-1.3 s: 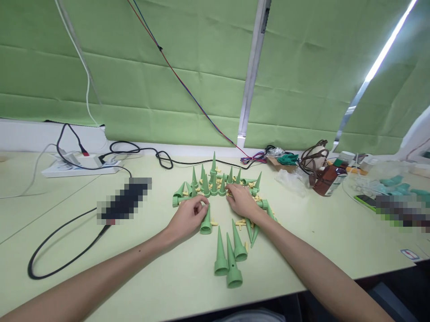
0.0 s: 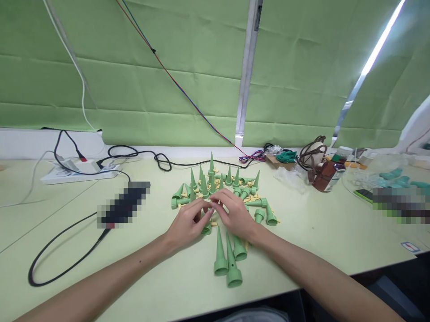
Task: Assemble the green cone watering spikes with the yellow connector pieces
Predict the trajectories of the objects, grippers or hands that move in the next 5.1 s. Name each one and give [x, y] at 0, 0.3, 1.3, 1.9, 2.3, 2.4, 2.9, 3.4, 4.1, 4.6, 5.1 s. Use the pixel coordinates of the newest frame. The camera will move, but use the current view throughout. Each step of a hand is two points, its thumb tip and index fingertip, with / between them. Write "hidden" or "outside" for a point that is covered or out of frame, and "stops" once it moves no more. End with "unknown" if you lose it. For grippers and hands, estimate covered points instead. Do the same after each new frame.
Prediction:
left hand: [211, 209]/[212, 212] [212, 211]/[209, 217] [210, 211]/[210, 216] [209, 210]/[212, 214] [209, 209]/[215, 210] [210, 209]/[215, 211] [210, 208]/[216, 208] [209, 206]/[213, 212] [208, 203]/[209, 213] [215, 214]/[211, 221] [215, 217]/[210, 226]

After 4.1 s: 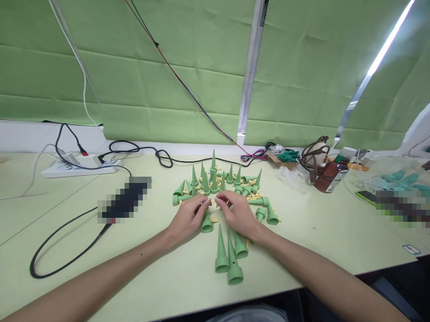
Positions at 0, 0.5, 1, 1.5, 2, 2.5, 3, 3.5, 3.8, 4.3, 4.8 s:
green cone spike with yellow connector: [208, 222] [209, 221] [210, 219] [209, 211] [209, 208] [209, 207] [205, 203] stops
left hand: [209, 200]/[209, 211] [216, 211]/[211, 219] [216, 214]/[211, 223] [214, 209]/[215, 211] [217, 214]/[217, 207] [216, 216]/[219, 207] [214, 208]/[214, 202] stops

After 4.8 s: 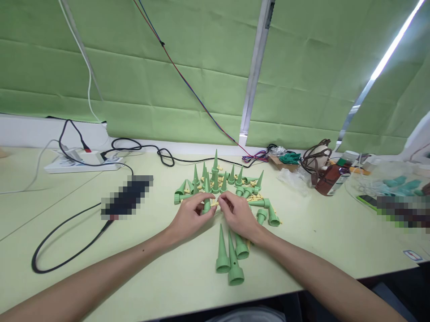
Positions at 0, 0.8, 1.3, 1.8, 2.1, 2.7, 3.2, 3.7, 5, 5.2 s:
left hand: [215, 206]/[215, 200] [215, 206]/[216, 200] [217, 212]/[219, 198] [218, 213]/[219, 198] [219, 213]/[219, 198] [218, 213]/[220, 198] [216, 210]/[219, 198] [217, 210]/[217, 197] [217, 213]/[219, 199] [218, 213]/[220, 199]
right hand: [220, 199]/[220, 207] [219, 202]/[216, 207] [221, 200]/[218, 206] [220, 201]/[219, 208] [220, 202]/[219, 208] [220, 201]/[219, 208] [220, 200]/[218, 206] [220, 200]/[216, 204] [220, 199]/[228, 211] [219, 198]/[227, 213]

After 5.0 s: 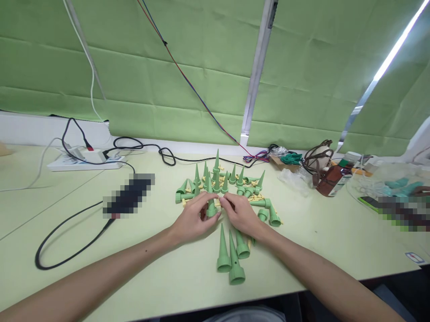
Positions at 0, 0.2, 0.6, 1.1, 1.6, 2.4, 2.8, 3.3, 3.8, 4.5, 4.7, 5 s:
right hand: [221, 198]/[229, 210] [221, 197]/[229, 212] [222, 196]/[220, 205] [220, 201]/[219, 207] [219, 200]/[225, 212] [219, 198]/[229, 216] [220, 198]/[225, 213] [218, 205]/[217, 208] [218, 203]/[221, 212] [216, 204]/[217, 207] stops

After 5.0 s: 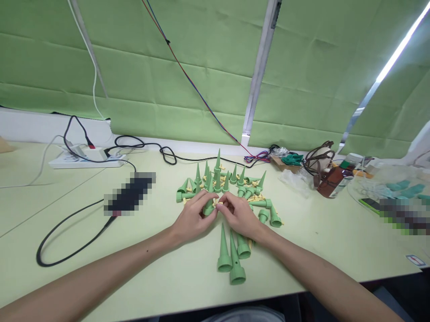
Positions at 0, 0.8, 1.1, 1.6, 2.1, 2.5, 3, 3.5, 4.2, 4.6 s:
right hand: [218, 204]/[220, 208] [219, 200]/[228, 216] [220, 199]/[228, 216] [218, 206]/[218, 206] [218, 202]/[221, 212] [217, 206]/[216, 208] [218, 203]/[225, 215] [217, 205]/[216, 210] [217, 204]/[219, 212] [218, 204]/[222, 215]

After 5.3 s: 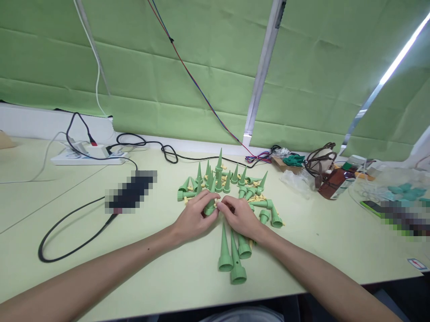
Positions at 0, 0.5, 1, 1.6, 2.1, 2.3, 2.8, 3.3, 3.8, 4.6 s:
green cone spike with yellow connector: [210, 206] [210, 206] [210, 206] [210, 206] [210, 206] [211, 204] [215, 203] [217, 201] [216, 201] [213, 203]

